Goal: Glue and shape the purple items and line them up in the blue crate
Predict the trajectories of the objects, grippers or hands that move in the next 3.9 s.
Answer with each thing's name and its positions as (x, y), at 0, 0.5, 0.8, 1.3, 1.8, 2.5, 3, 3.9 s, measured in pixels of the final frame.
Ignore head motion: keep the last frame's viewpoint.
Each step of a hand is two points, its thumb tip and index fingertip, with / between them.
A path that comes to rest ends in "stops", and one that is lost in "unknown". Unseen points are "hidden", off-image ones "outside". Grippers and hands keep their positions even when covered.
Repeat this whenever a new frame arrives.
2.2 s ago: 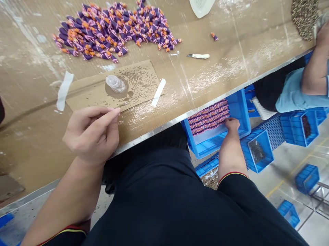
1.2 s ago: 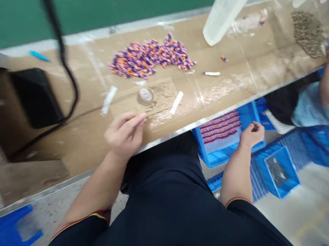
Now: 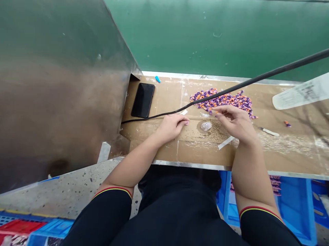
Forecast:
purple figurine: (213, 111) (212, 121) (211, 122) (207, 126) (198, 121) (192, 124) stops
left hand: (186, 122)/(189, 124) (194, 120)/(192, 123) (194, 119)/(191, 122) (194, 119)/(191, 122) (190, 116)/(188, 119) (189, 120)/(189, 121) (191, 123)/(192, 123) (195, 127)/(197, 125)
right hand: (217, 114)/(212, 110) (213, 121)/(211, 122) (213, 122)/(210, 124) (209, 125)/(206, 128) (197, 124)/(194, 121) (191, 127)/(189, 124) (191, 127)/(190, 125) (195, 127)/(191, 125)

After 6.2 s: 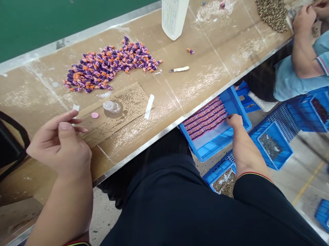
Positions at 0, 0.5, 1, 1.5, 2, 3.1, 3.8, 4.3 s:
small pink disc: (95, 115) (95, 115) (95, 115) (100, 116) hidden (82, 119) (65, 122) (38, 136)
purple figurine: hidden hidden hidden (111, 88) (112, 88) (110, 109) (84, 106) (66, 131)
right hand: (227, 119)/(226, 119) (233, 115)/(231, 115) unknown

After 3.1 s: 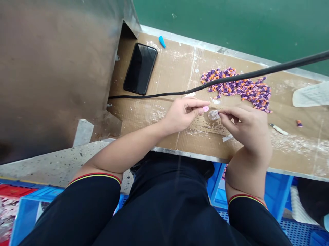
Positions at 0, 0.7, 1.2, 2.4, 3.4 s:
purple figurine: (218, 114) (226, 108) (209, 117) (207, 115) (211, 114)
left hand: (209, 110)/(212, 106) (211, 106)/(206, 106) (209, 109)/(202, 111) (212, 117)/(209, 116) (207, 119)/(214, 113)
right hand: (222, 114)/(217, 116) (228, 109)/(222, 109) (206, 119)/(206, 117) (205, 118)/(204, 115) (212, 116)/(207, 114)

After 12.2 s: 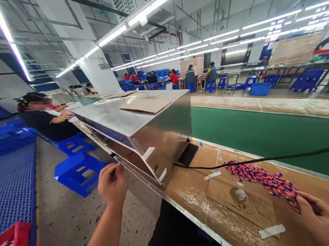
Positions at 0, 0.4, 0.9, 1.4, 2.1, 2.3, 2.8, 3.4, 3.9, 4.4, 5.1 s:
small pink disc: hidden hidden (236, 184) (232, 182) (230, 180) (231, 182) (233, 182) (232, 183) (234, 184) (235, 186) (236, 186)
purple figurine: hidden hidden (285, 189) (250, 190) (243, 191) (245, 191) (241, 190) (235, 187) stops
left hand: (125, 162)/(127, 164) (218, 199)/(228, 200) (238, 184)/(237, 185) (237, 183)/(234, 183) (235, 181)/(233, 182) (236, 185)/(231, 184) (234, 180)/(233, 185) (233, 180)/(232, 184) (234, 182)/(233, 185) (234, 186)/(236, 187) (232, 190)/(239, 188)

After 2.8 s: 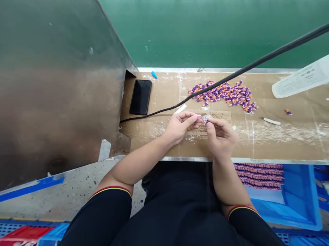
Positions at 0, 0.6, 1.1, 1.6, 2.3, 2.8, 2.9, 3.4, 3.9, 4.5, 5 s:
purple figurine: (207, 122) (201, 121) (201, 121) (201, 122) (203, 122) (203, 123) (202, 123) (212, 118) (206, 118) (199, 119) (199, 120)
left hand: (200, 116)/(198, 118) (200, 117)/(198, 119) (200, 119)/(198, 120) (200, 122)/(202, 121) (199, 125)/(206, 122) (202, 122)/(202, 122) (202, 123)/(202, 122) (199, 116)/(195, 119) (197, 114)/(197, 116) (195, 116)/(195, 118) (197, 118)/(197, 120)
right hand: (207, 123)/(204, 121) (200, 123)/(198, 122) (201, 122)/(199, 121) (200, 124)/(199, 122) (202, 124)/(200, 123) (203, 123)/(200, 122) (203, 123)/(199, 121) (210, 121)/(208, 118) (209, 118)/(204, 119) (199, 122)/(197, 119) (199, 122)/(197, 120)

